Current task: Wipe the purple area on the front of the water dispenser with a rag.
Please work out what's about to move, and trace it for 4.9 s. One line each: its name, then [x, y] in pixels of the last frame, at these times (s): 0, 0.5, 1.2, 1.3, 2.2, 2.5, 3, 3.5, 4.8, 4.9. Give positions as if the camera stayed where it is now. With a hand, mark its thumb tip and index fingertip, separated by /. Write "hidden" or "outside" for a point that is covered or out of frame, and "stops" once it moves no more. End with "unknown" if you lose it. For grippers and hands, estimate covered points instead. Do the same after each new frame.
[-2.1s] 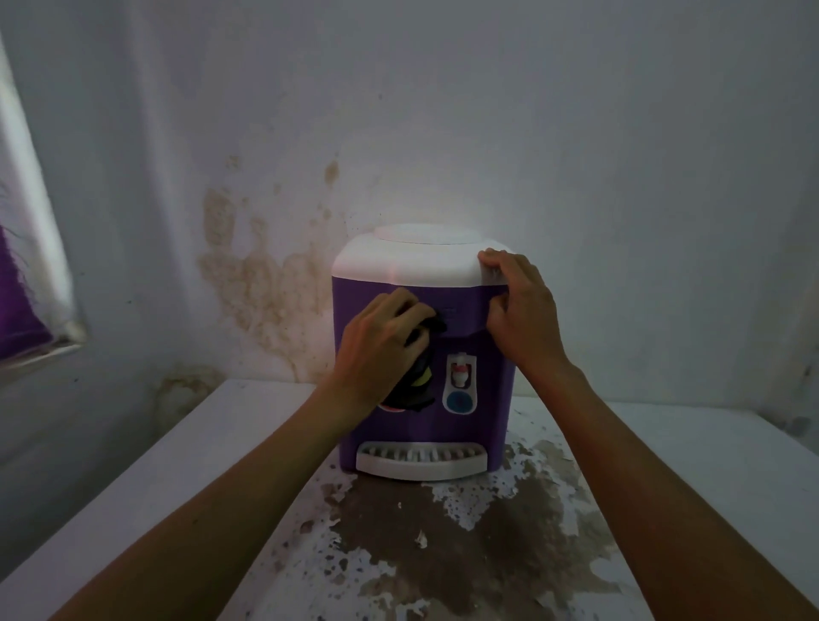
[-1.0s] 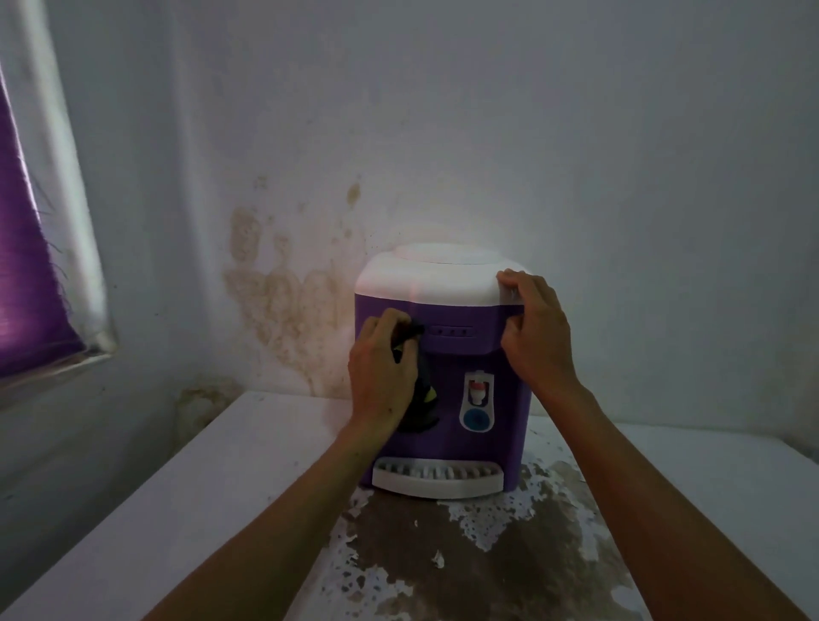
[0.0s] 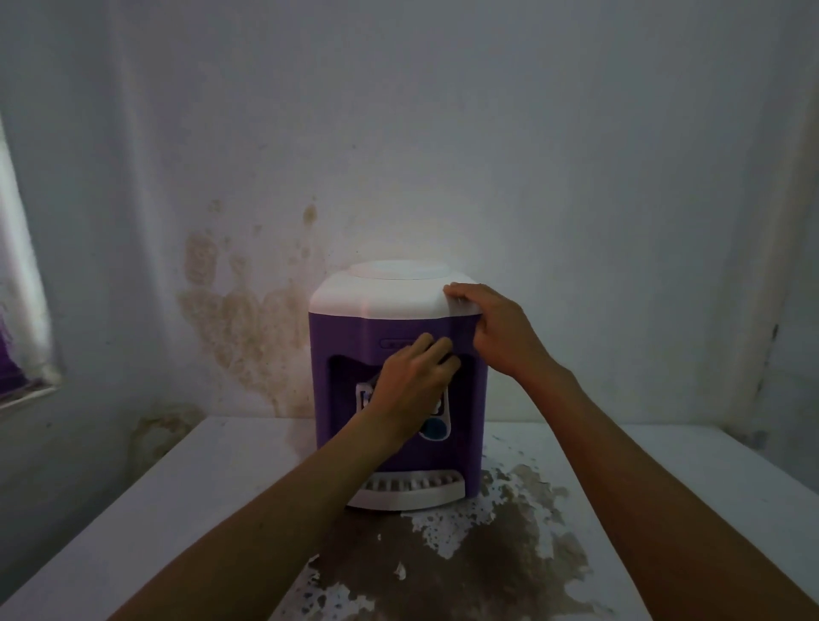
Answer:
black and yellow rag: [406, 371] [427, 380] [424, 311] [453, 312] [493, 412] [455, 425] [362, 398] [319, 413] [317, 394] [315, 395]
left hand: [439, 375]/[446, 369] [414, 321]/[405, 326] [380, 319]/[371, 291] [380, 322]/[370, 291] [342, 350]/[330, 315] [321, 398]/[303, 384] [301, 385]/[315, 375] [273, 364]/[311, 380] [297, 365]/[301, 362] [299, 363]/[303, 361]
right hand: [476, 322]/[452, 287] [414, 376]/[428, 346] [425, 280]/[426, 282] [455, 280]/[456, 285] [479, 365]/[485, 350] [444, 379]/[451, 367] [355, 375]/[370, 363] [318, 402]/[321, 388] [319, 391]/[331, 375] [318, 384]/[329, 371]

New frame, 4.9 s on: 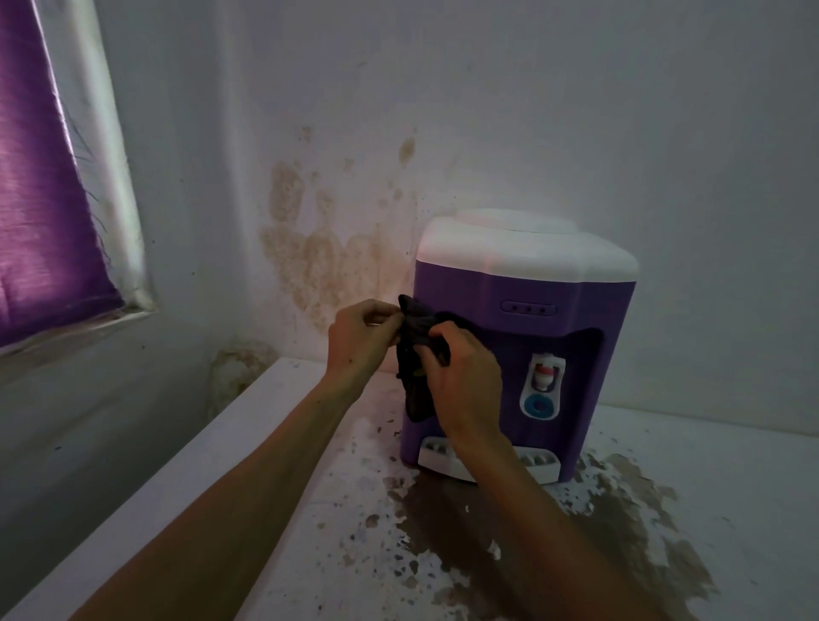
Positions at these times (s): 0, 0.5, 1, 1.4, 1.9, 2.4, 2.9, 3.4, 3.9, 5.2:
black and yellow rag: [415, 353] [409, 401] [409, 451] [404, 455] [403, 405] [416, 352] [462, 376] [604, 354] [583, 397] [574, 407]
left hand: [397, 316]/[402, 315] [413, 356]/[404, 350] [409, 410]/[405, 412] [407, 417]/[403, 419] [406, 362]/[404, 350] [421, 311]/[416, 289] [474, 316]/[470, 315] [542, 321]/[556, 278] [551, 333]/[565, 259] [548, 328]/[568, 263]
right hand: [421, 343]/[433, 329] [413, 367]/[424, 365] [414, 417]/[419, 417] [412, 427]/[419, 425] [411, 374]/[420, 376] [433, 324]/[437, 323] [463, 344]/[481, 312] [613, 346]/[613, 323] [574, 390]/[578, 384] [578, 390]/[592, 390]

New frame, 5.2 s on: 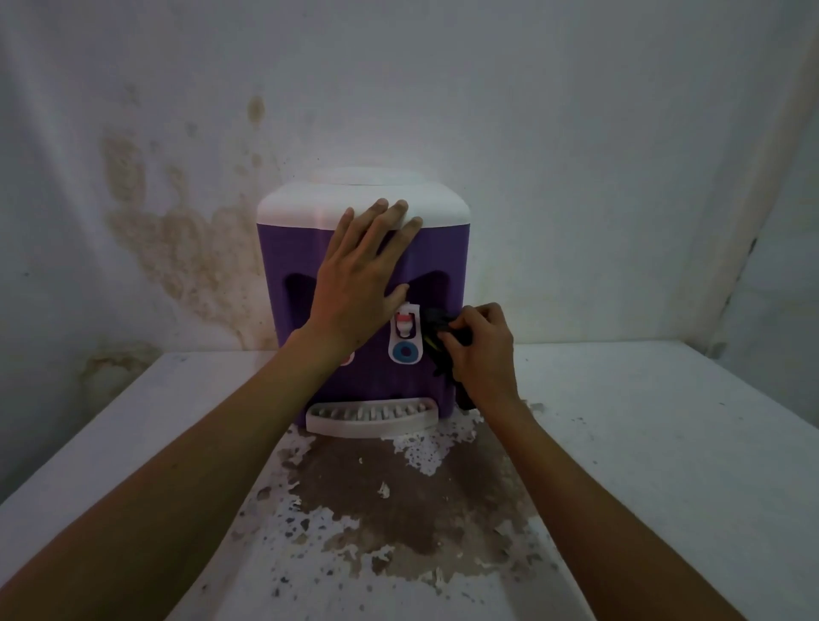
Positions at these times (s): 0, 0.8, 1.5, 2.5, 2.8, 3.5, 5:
black and yellow rag: [443, 348] [450, 318] [437, 414] [435, 340] [432, 353] [430, 408] [372, 383]
left hand: [403, 278]/[407, 212] [403, 276]/[407, 212] [395, 288]/[409, 217] [402, 315]/[405, 297] [384, 325]/[405, 299] [368, 331]/[404, 299] [309, 371]/[280, 345]
right hand: [445, 333]/[455, 331] [456, 300]/[464, 289] [447, 401]/[449, 398] [437, 306]/[438, 290] [438, 329]/[433, 317] [437, 390]/[440, 359] [383, 373]/[392, 364]

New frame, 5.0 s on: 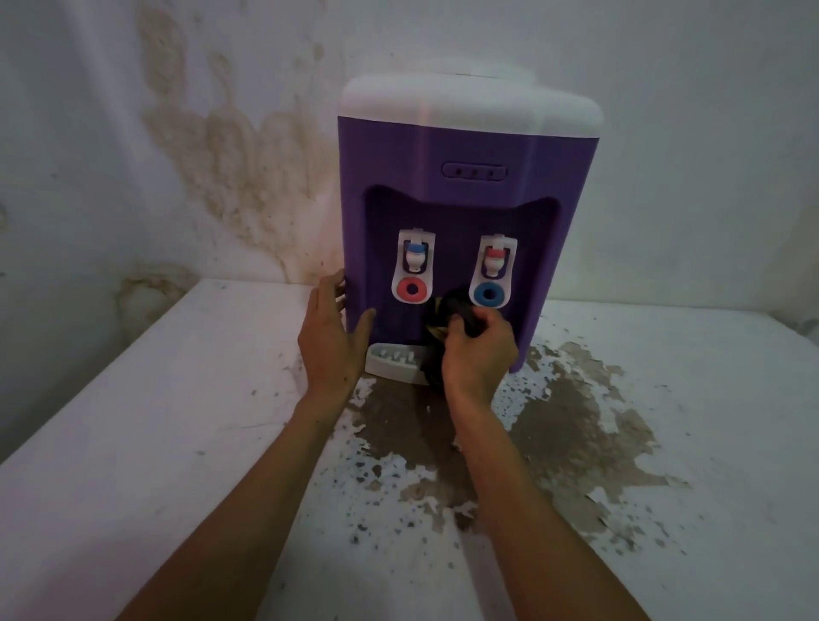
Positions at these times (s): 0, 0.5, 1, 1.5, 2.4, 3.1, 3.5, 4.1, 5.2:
black and yellow rag: [444, 327] [385, 339] [383, 335] [370, 337] [366, 321] [365, 279] [359, 284] [370, 351] [421, 336]
left hand: [376, 306]/[346, 275] [369, 305]/[342, 271] [364, 299]/[341, 269] [349, 290]/[340, 271] [360, 210]/[352, 207] [355, 211]/[356, 220] [353, 212]/[354, 222] [378, 264]/[350, 219] [388, 251]/[372, 239]
right hand: [458, 316]/[467, 308] [393, 324]/[395, 309] [378, 330]/[399, 311] [377, 308]/[382, 302] [381, 254]/[374, 247] [375, 250]/[371, 213] [365, 256]/[371, 232] [373, 333]/[385, 315] [446, 311]/[441, 311]

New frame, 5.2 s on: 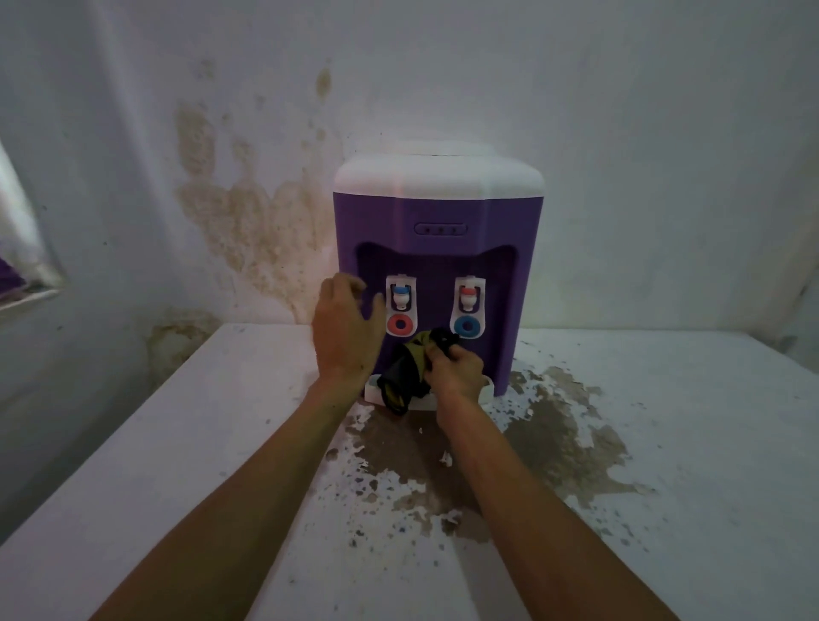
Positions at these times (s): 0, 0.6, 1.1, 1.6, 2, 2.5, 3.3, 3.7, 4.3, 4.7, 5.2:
black and yellow rag: [412, 366] [425, 312] [429, 330] [435, 365] [466, 351] [485, 328] [491, 313] [504, 296] [453, 280] [491, 275] [498, 330]
left hand: [378, 295]/[365, 286] [401, 294]/[405, 273] [401, 291]/[405, 270] [401, 293]/[406, 271] [402, 295]/[405, 274] [401, 293]/[406, 273] [400, 294]/[407, 274] [399, 293]/[406, 273] [393, 298]/[404, 276] [398, 295]/[407, 273] [399, 294]/[408, 271]
right hand: [433, 343]/[429, 343] [432, 300]/[421, 278] [438, 308]/[427, 284] [456, 365]/[441, 342] [498, 318]/[488, 301] [502, 296]/[487, 273] [488, 270]/[492, 276] [513, 261]/[504, 271] [446, 274]/[446, 260] [512, 258]/[497, 253] [502, 289]/[496, 304]

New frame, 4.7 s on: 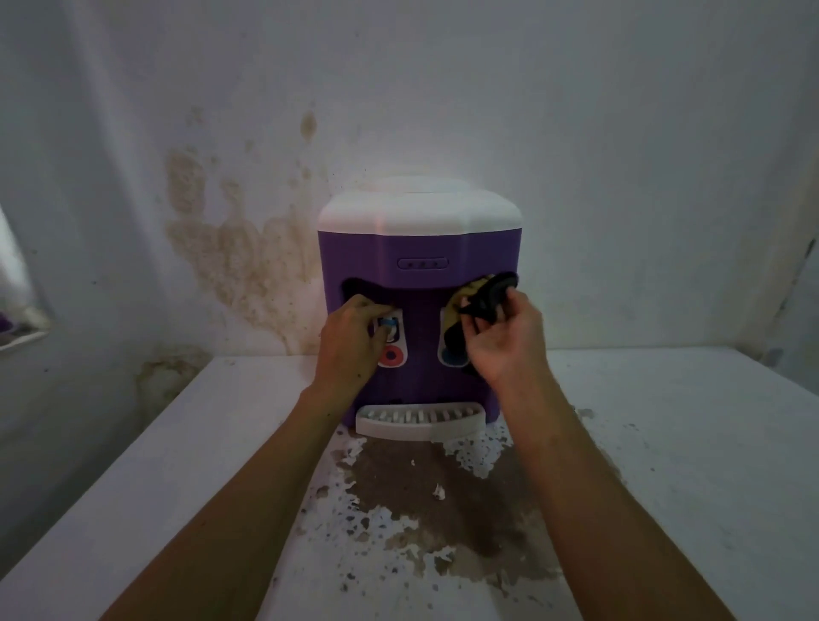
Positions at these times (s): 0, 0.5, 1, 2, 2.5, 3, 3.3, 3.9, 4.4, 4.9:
black and yellow rag: [475, 305] [485, 358] [452, 393] [448, 407] [457, 402] [449, 398] [448, 402] [435, 404] [374, 415] [370, 416]
white slotted drip tray: [420, 421] [420, 421] [420, 421] [413, 422] [419, 432] [425, 475] stops
left hand: [385, 327]/[393, 305] [386, 326]/[393, 303] [384, 326]/[392, 304] [390, 427]/[378, 391] [402, 451]/[395, 414] [389, 490]/[390, 449] [373, 393]/[335, 384] [357, 387]/[334, 377] [358, 388]/[334, 380] [358, 389]/[337, 383]
right hand: [494, 288]/[480, 283] [487, 317]/[481, 333] [448, 398]/[441, 390] [447, 417]/[450, 391] [459, 400]/[455, 374] [462, 401]/[456, 372] [464, 400]/[467, 382] [456, 389]/[452, 390] [388, 408]/[385, 396] [383, 395]/[387, 393]

